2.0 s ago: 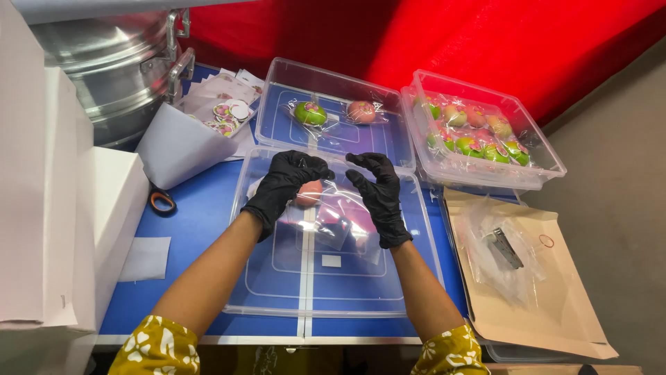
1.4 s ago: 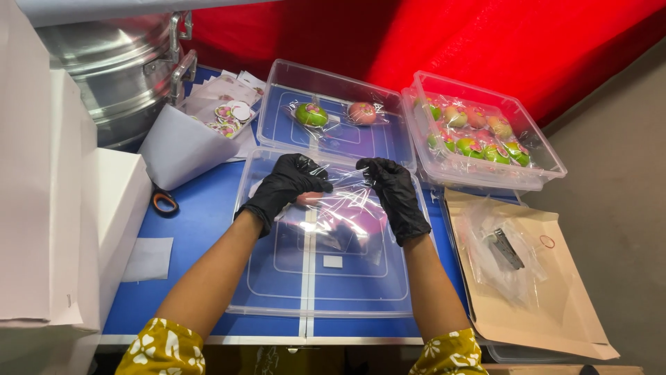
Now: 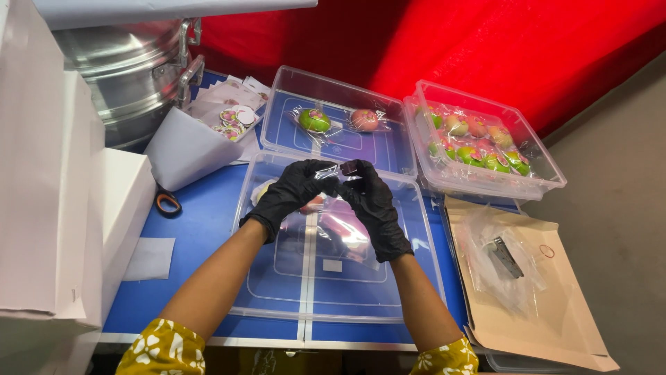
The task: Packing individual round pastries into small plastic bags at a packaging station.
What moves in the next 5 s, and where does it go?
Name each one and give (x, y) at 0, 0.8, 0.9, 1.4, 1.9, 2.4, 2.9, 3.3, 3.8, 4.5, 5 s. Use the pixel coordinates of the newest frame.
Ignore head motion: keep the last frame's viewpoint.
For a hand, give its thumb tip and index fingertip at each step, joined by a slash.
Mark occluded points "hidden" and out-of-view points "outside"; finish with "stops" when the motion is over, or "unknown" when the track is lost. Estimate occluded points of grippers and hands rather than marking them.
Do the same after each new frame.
pink round bun: (311, 203) (311, 203) (311, 203) (311, 203) (311, 203) (311, 203) (311, 203) (311, 203) (299, 202) (320, 183) (327, 169)
small clear plastic bag: (333, 187) (333, 190) (327, 194) (342, 144) (326, 163) (332, 181) (293, 164) (291, 149) (296, 160) (270, 143) (300, 146)
left hand: (340, 177)/(340, 167) (330, 168)/(330, 165) (324, 165)/(330, 163) (309, 141)/(274, 113) (287, 134)/(293, 125) (332, 159)/(328, 144) (270, 138)/(282, 138) (267, 135)/(280, 135) (260, 140)/(276, 134) (236, 137)/(248, 127) (264, 125)/(266, 110)
right hand: (334, 184)/(346, 165) (331, 190)/(340, 169) (325, 197)/(329, 183) (350, 170)/(356, 176) (346, 191)/(331, 174) (311, 181)/(322, 164) (325, 195)/(327, 183) (318, 178)/(325, 178) (292, 199)/(305, 185) (338, 179)/(336, 165) (340, 155)/(347, 154)

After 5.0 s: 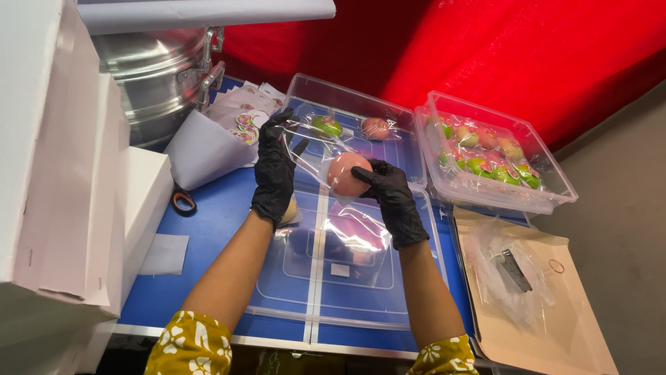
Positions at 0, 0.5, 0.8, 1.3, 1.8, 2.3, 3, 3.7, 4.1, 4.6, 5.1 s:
pink round bun: (349, 174) (360, 171) (354, 182) (353, 182) (353, 178) (361, 165) (358, 166) (355, 176) (353, 181) (352, 178) (348, 188)
small clear plastic bag: (315, 151) (343, 160) (349, 171) (351, 174) (352, 168) (350, 157) (347, 157) (346, 170) (349, 171) (351, 174) (352, 188)
left hand: (282, 130)/(284, 116) (314, 160)/(301, 122) (316, 163)/(322, 147) (321, 152)/(319, 156) (314, 149)/(318, 149) (334, 164)/(299, 118) (317, 144)/(301, 125) (316, 148)/(304, 136) (314, 138)/(303, 144) (324, 155)/(322, 157) (316, 204)/(320, 173)
right hand: (355, 161)/(361, 161) (366, 163)/(368, 165) (367, 180)/(367, 178) (369, 187)/(370, 167) (365, 184)/(374, 163) (367, 163)/(369, 154) (358, 176)/(359, 154) (355, 179)/(365, 166) (348, 178)/(354, 162) (349, 183)/(352, 162) (350, 185)/(356, 162)

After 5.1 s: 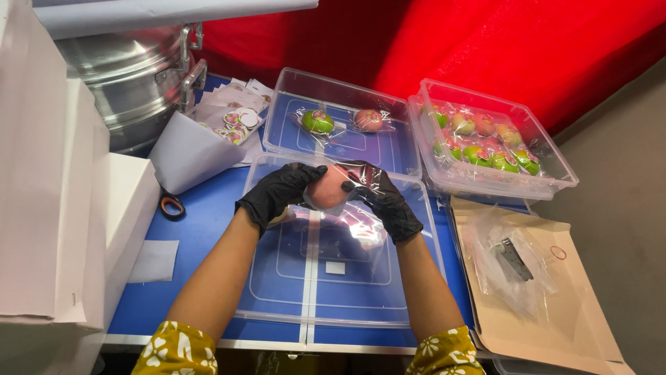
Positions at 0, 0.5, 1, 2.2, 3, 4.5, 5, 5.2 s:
pink round bun: (329, 186) (328, 181) (332, 181) (317, 150) (333, 176) (332, 175) (344, 156) (349, 152)
small clear plastic bag: (341, 184) (347, 177) (348, 176) (325, 145) (352, 168) (352, 173) (353, 148) (355, 146)
left hand: (307, 202)/(309, 170) (303, 168)/(308, 171) (309, 170)/(312, 169) (322, 160)/(317, 141) (337, 180)/(331, 167) (334, 181)/(327, 151) (306, 135)/(322, 132) (323, 156)/(322, 130)
right hand: (338, 181)/(344, 157) (353, 172)/(361, 165) (358, 179)/(365, 168) (422, 139)/(429, 137) (390, 170)/(391, 163) (349, 172)/(343, 161) (359, 172)/(347, 163) (370, 166)/(368, 151)

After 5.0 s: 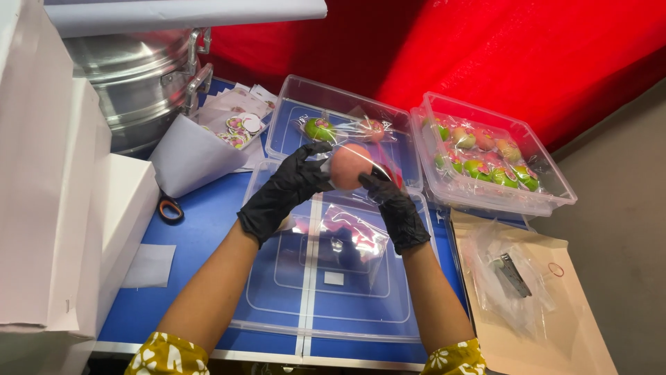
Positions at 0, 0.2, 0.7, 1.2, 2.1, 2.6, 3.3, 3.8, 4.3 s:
pink round bun: (351, 167) (355, 163) (345, 168) (334, 173) (311, 167) (306, 160) (305, 161) (312, 154) (349, 179)
small clear plastic bag: (360, 159) (362, 157) (354, 162) (352, 171) (331, 161) (334, 155) (334, 156) (332, 137) (354, 163)
left hand: (314, 144)/(330, 142) (330, 166)/(329, 140) (323, 162)/(320, 141) (340, 171)/(332, 167) (316, 164)/(306, 158) (315, 154)/(302, 151) (314, 159)/(303, 150) (317, 150)/(306, 141) (318, 153)/(321, 143)
right hand: (366, 184)/(354, 174) (376, 178)/(373, 162) (385, 171)/(378, 159) (390, 177)/(371, 163) (363, 179)/(363, 160) (369, 169)/(373, 168) (362, 174)/(366, 170) (351, 162)/(353, 144) (391, 152)/(385, 142)

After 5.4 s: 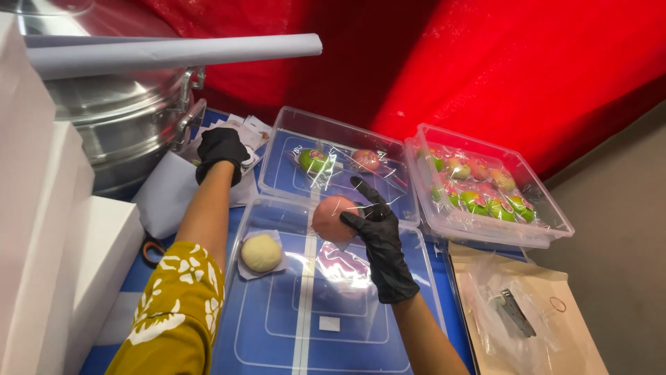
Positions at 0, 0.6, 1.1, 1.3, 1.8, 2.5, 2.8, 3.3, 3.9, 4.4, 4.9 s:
pink round bun: (335, 219) (328, 228) (345, 213) (348, 211) (338, 202) (308, 189) (311, 197) stops
small clear plastic bag: (351, 200) (341, 208) (355, 192) (359, 189) (350, 177) (321, 168) (328, 174) stops
small bunch of round stickers: hidden hidden (291, 213) (309, 274) (308, 303) (303, 303) (301, 298) (309, 315) stops
round colourful sticker: hidden hidden hidden hidden hidden hidden hidden hidden (343, 260) (342, 258) (335, 242)
left hand: (243, 150)/(232, 141) (235, 141)/(229, 140) (289, 215)/(291, 209) (311, 290)/(308, 276) (339, 205)/(334, 189) (300, 187)/(302, 179) (306, 191)/(307, 184) (304, 191)/(305, 189) stops
right hand: (337, 213)/(359, 178) (332, 223)/(354, 186) (351, 204)/(372, 181) (353, 201)/(373, 178) (346, 193)/(375, 174) (305, 305)/(296, 281) (307, 298)/(305, 278) (336, 251)/(326, 249) (338, 265)/(346, 255) (337, 262)/(342, 247) (329, 251)/(336, 237)

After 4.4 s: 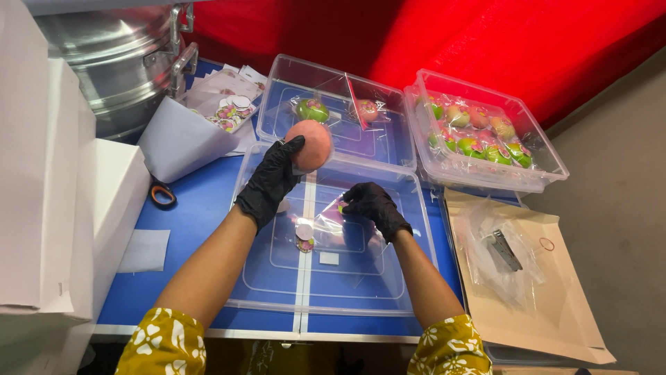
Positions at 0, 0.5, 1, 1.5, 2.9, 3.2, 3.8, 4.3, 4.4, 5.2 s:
pink round bun: (309, 145) (310, 144) (306, 143) (325, 172) (319, 174) (321, 178) (325, 182) (329, 186) (329, 186) (315, 145)
small clear plastic bag: (329, 123) (329, 121) (326, 121) (345, 161) (342, 163) (346, 168) (347, 173) (349, 176) (349, 175) (331, 115)
round colourful sticker: (342, 207) (335, 193) (334, 197) (374, 174) (375, 165) (353, 179) (335, 179) (333, 179) (331, 178) (309, 149)
left hand: (304, 137)/(304, 138) (305, 138)/(304, 139) (303, 138)/(299, 140) (328, 166)/(322, 161) (328, 165)/(318, 166) (331, 171)/(319, 170) (335, 177)/(321, 176) (335, 181)/(324, 182) (337, 180)/(326, 180) (317, 140)/(311, 131)
right hand: (338, 211)/(342, 197) (330, 202)/(336, 189) (333, 191)/(337, 188) (373, 171)/(378, 166) (376, 169)/(376, 161) (369, 195)/(371, 180) (363, 175)/(355, 168) (349, 181)/(349, 172) (347, 183)/(348, 174) (352, 154)/(353, 142)

